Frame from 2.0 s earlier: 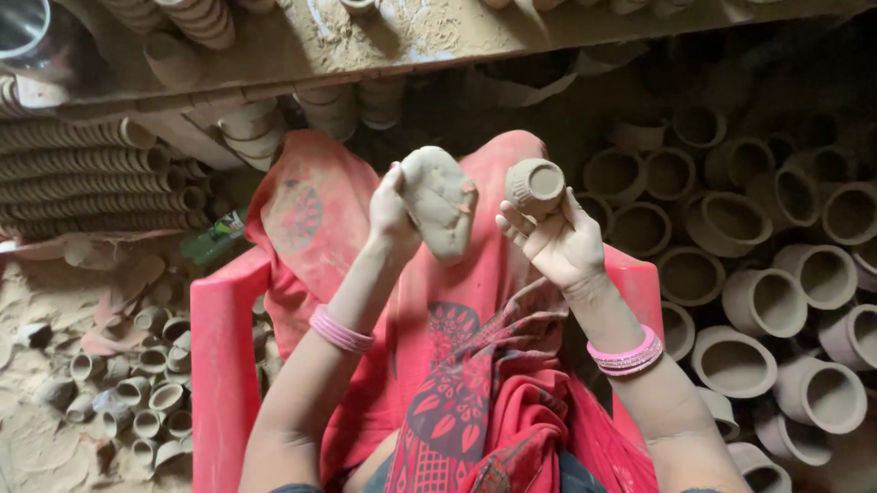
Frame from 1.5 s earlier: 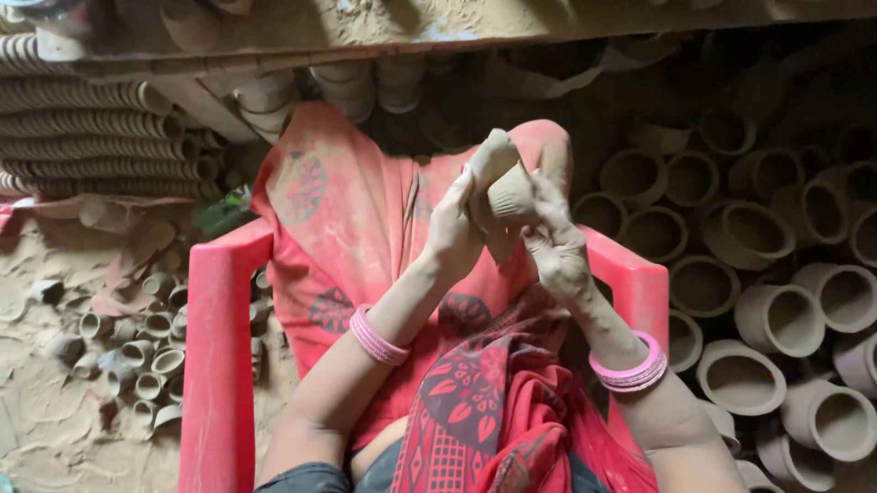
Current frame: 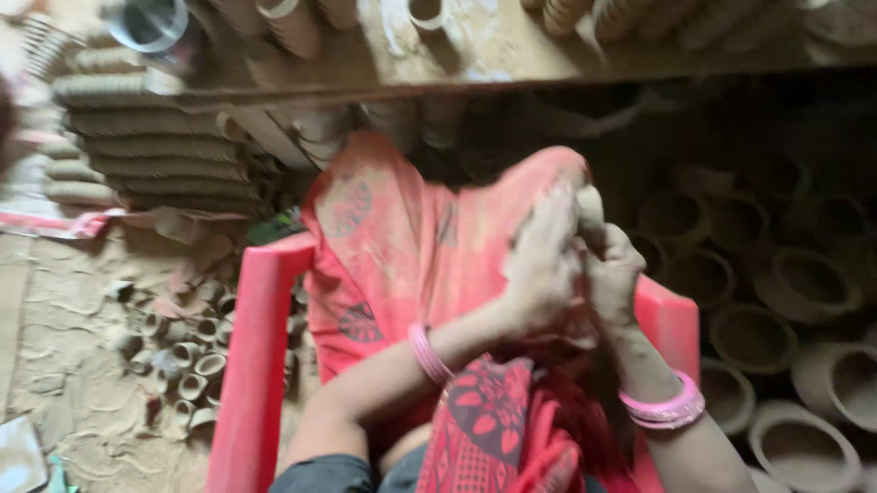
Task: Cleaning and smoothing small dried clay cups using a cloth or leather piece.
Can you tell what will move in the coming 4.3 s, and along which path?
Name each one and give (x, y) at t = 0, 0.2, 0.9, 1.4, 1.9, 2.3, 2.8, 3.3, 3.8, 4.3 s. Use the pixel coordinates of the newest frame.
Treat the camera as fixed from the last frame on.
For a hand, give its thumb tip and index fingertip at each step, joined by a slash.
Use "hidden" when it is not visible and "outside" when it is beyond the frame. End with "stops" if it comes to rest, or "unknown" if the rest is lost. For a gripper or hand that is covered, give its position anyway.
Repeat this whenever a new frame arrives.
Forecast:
small clay cup: (586, 210) (557, 238) (581, 214) (520, 228) (571, 215) (580, 207) (577, 215) (565, 215) (576, 208) (563, 221)
clay-stained smoothing cloth: (545, 226) (550, 219) (562, 222) (505, 212) (501, 216) (528, 216) (522, 215) (524, 220) (525, 222) (531, 225)
left hand: (551, 202)/(544, 163) (555, 192)/(555, 161) (571, 221)/(553, 179) (534, 230)/(533, 193) (479, 185)/(505, 167) (542, 230)/(545, 182) (554, 247)/(558, 200) (513, 192)/(536, 174) (510, 206)/(532, 179) (546, 233)/(548, 189)
right hand: (571, 240)/(568, 233) (559, 253)/(557, 247) (580, 245)/(580, 233) (551, 257)/(542, 246) (585, 247)/(580, 211) (577, 239)/(580, 216) (577, 236)/(580, 222) (577, 240)/(572, 217) (575, 245)/(581, 221) (568, 240)/(562, 238)

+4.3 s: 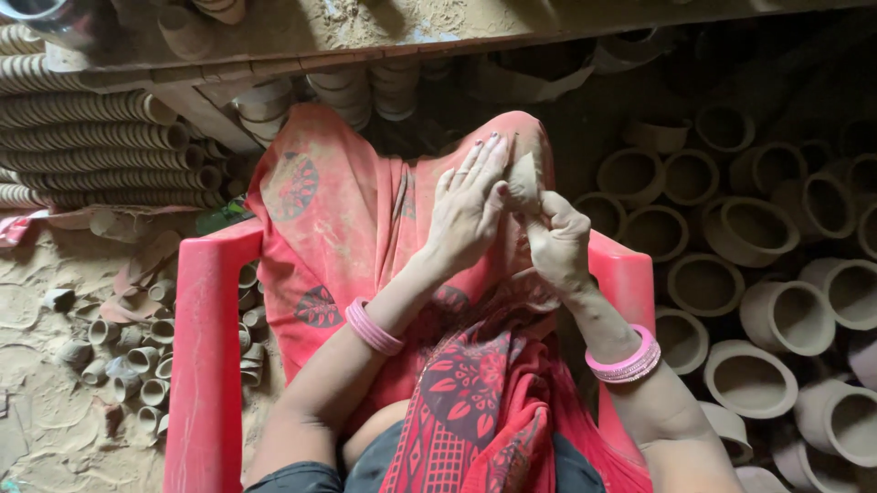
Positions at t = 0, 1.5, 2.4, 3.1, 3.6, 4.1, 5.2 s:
small clay cup: (523, 183) (543, 171) (524, 176) (526, 177) (501, 208) (505, 188) (541, 172)
clay-stained smoothing cloth: (491, 189) (491, 177) (448, 169) (503, 186) (480, 198) (457, 171) (489, 182)
left hand: (507, 196)/(506, 149) (512, 204)/(523, 150) (423, 150)/(453, 124) (516, 195)/(498, 139) (497, 170)/(489, 128) (440, 137)/(461, 120) (517, 213)/(523, 163)
right hand: (529, 203)/(523, 201) (536, 204)/(537, 173) (536, 209)/(533, 177) (519, 212)/(513, 201) (514, 225)/(508, 230) (511, 222)/(505, 213) (545, 193)/(541, 168)

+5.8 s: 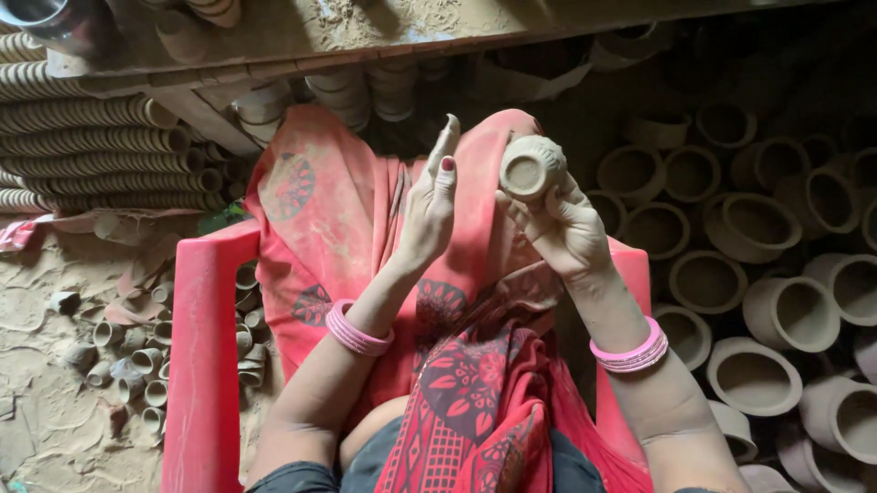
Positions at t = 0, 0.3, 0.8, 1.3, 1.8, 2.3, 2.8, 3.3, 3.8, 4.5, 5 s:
small clay cup: (532, 167) (533, 163) (514, 178) (517, 179) (498, 190) (491, 219) (488, 213) (487, 200) (507, 211) (535, 197) (517, 181)
clay-stained smoothing cloth: (445, 164) (492, 183) (484, 177) (431, 182) (454, 183) (476, 181) (457, 184) (460, 174) (460, 192) (503, 196) (463, 188)
left hand: (446, 158)/(448, 120) (486, 182)/(486, 137) (486, 158)/(475, 143) (410, 156)/(434, 137) (423, 158)/(458, 129) (497, 182)/(493, 131) (449, 149)/(461, 125) (438, 157)/(470, 141) (499, 191)/(489, 133) (522, 206)/(508, 151) (467, 169)/(473, 133)
right hand: (561, 190)/(549, 151) (534, 198)/(535, 176) (518, 203)/(513, 189) (554, 180)/(522, 161) (508, 221)/(497, 205) (505, 224)/(493, 214) (508, 244)/(490, 218) (497, 228)/(492, 206) (504, 229)/(497, 214) (531, 226)/(524, 219) (521, 212)/(517, 198)

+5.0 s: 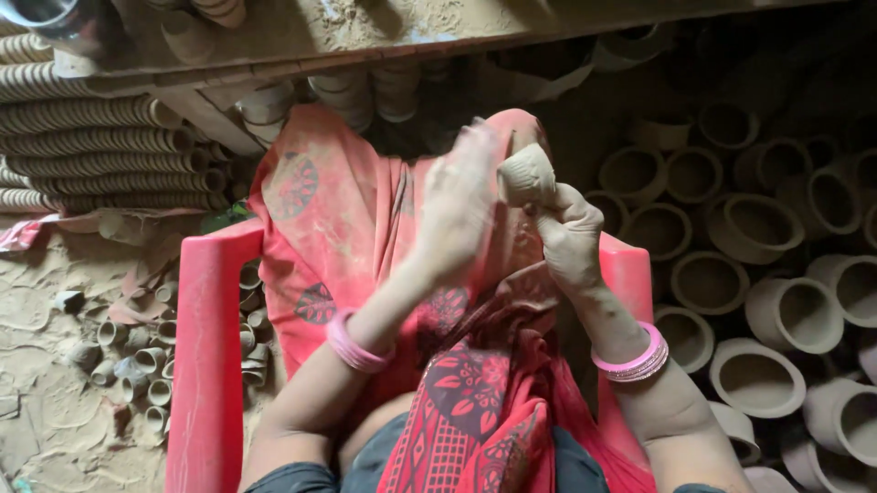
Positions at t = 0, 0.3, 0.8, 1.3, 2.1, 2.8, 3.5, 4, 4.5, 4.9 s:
small clay cup: (528, 178) (522, 193) (517, 188) (513, 182) (533, 161) (482, 207) (467, 216) (530, 180) (532, 181) (503, 212)
clay-stained smoothing cloth: (474, 185) (484, 177) (480, 190) (487, 166) (507, 192) (472, 178) (459, 169) (446, 185) (478, 201) (487, 186)
left hand: (478, 165)/(484, 131) (516, 184)/(513, 131) (532, 189)/(534, 132) (519, 171)/(513, 117) (496, 174)/(488, 137) (455, 147)/(476, 121) (448, 137)/(472, 118) (408, 155)/(449, 139) (447, 172)/(489, 154) (502, 177)/(497, 125)
right hand: (532, 209)/(528, 195) (531, 218)/(518, 207) (529, 216)/(521, 210) (530, 219)/(525, 222) (502, 242)/(525, 219) (502, 238)/(491, 224) (511, 226)/(497, 208) (563, 205)/(540, 162) (531, 221)/(532, 198) (512, 239)/(500, 229)

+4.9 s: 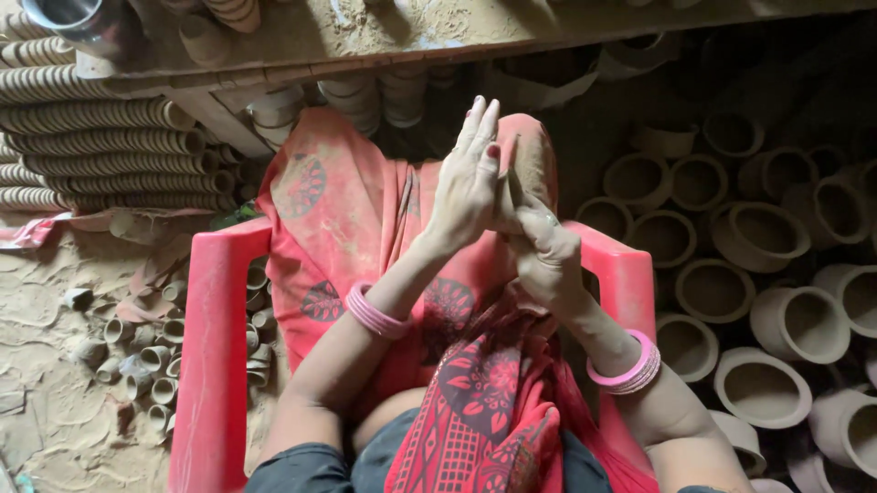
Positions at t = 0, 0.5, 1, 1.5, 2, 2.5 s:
small clay cup: (506, 203) (508, 199) (499, 185) (541, 199) (563, 199) (559, 206)
clay-stained smoothing cloth: (491, 175) (456, 172) (481, 215) (504, 212) (493, 176) (509, 193)
left hand: (506, 167)/(502, 114) (443, 138)/(464, 115) (449, 155)/(492, 145) (485, 175)/(514, 163) (532, 217)/(526, 141) (567, 298)/(613, 274)
right hand: (513, 230)/(502, 219) (518, 235)/(515, 206) (535, 190)/(534, 163) (545, 193)/(543, 181) (585, 174)/(551, 192) (570, 256)/(570, 236)

